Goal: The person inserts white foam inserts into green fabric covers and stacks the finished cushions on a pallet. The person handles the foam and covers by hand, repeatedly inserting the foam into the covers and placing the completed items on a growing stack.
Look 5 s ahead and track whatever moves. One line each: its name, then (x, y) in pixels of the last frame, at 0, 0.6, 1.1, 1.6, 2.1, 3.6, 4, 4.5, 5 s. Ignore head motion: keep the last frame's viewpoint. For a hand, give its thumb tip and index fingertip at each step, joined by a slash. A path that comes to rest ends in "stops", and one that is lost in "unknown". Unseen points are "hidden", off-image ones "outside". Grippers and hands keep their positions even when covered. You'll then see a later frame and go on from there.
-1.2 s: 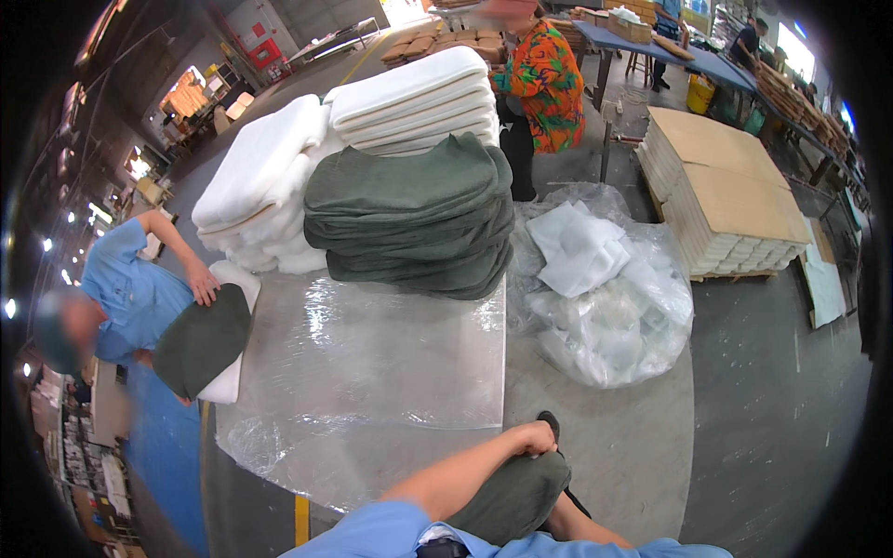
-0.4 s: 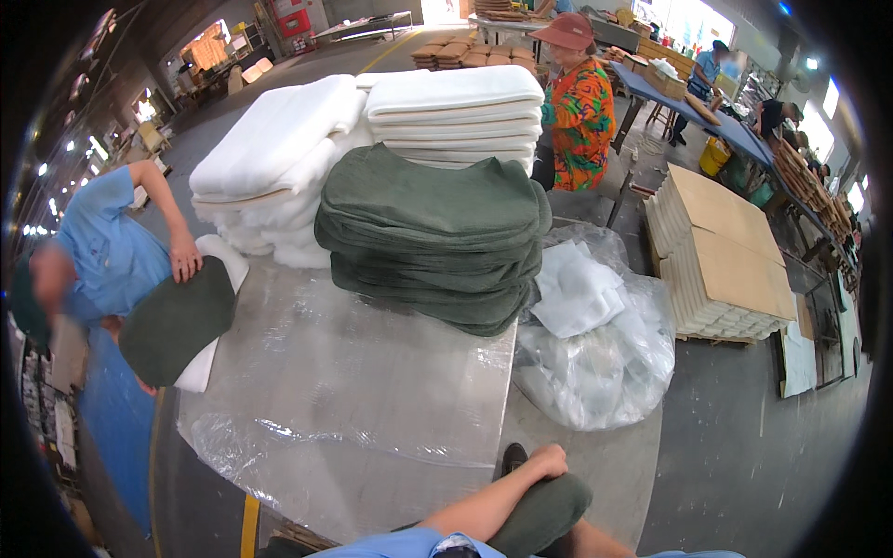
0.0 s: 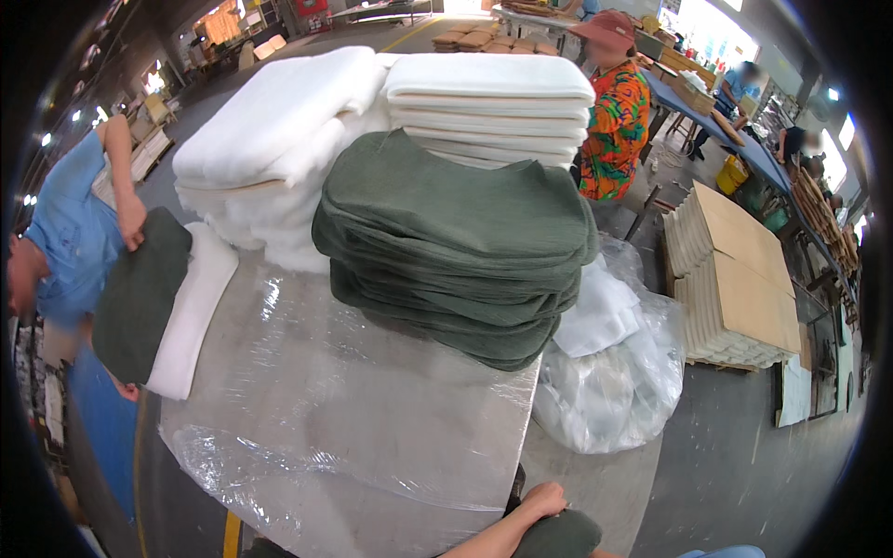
green fabric-covered cushion: (555, 541) outside outside outside outside (495, 557) (451, 554) (454, 555) (468, 557)
left hand: (559, 507)/(555, 506) (554, 469)/(545, 481) (539, 487)/(520, 500) (555, 511)/(532, 523) (550, 513)/(539, 522) (535, 497)/(519, 501) (437, 534)/(423, 532) (431, 534)/(418, 522) (444, 526)/(422, 508)
right hand: (557, 494)/(545, 497) (540, 493)/(526, 499) (534, 495)/(520, 508) (542, 505)/(523, 503) (544, 514)/(525, 519) (527, 482)/(519, 484) (529, 472)/(509, 472) (471, 480)/(493, 473) (451, 499)/(453, 484)

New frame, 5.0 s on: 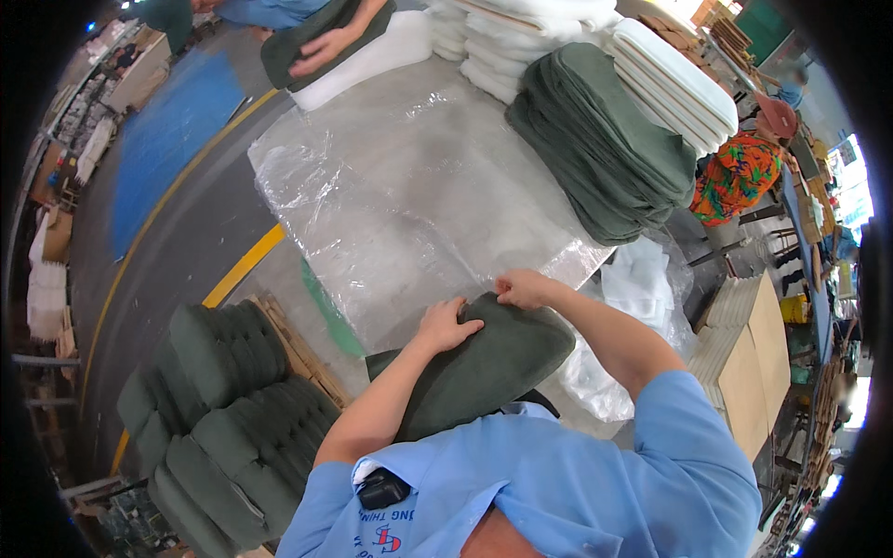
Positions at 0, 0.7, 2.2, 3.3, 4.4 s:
green fabric-covered cushion: (472, 370) (456, 357) (432, 332) (458, 351) (452, 349)
left hand: (480, 322)/(466, 303) (408, 331)/(401, 346) (434, 358)/(404, 333) (430, 336)/(412, 326) (396, 319)/(393, 331)
right hand: (496, 305)/(505, 295) (475, 269)/(471, 279) (460, 339)/(452, 309) (481, 272)/(478, 276) (468, 259)/(465, 269)

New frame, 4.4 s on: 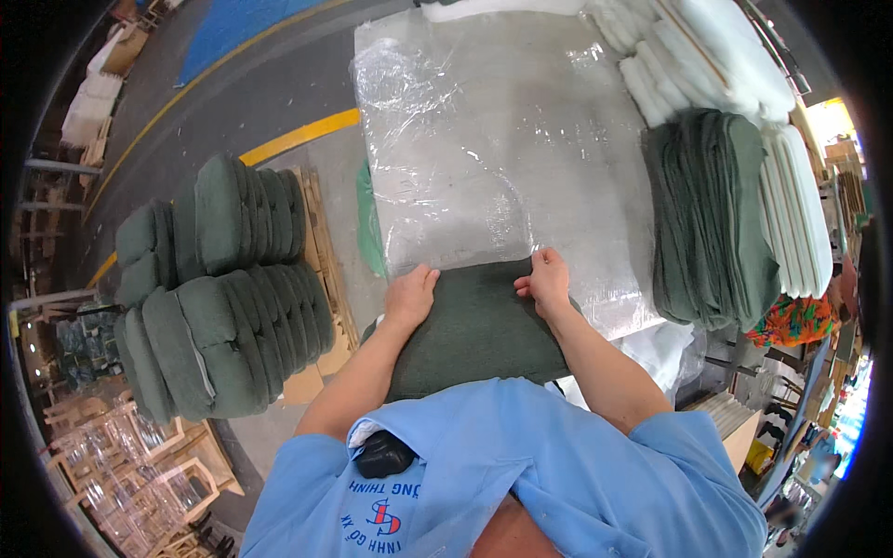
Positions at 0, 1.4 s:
left hand: (436, 271)/(426, 279) (399, 397)/(402, 359)
right hand: (536, 251)/(528, 259) (554, 379)/(549, 338)

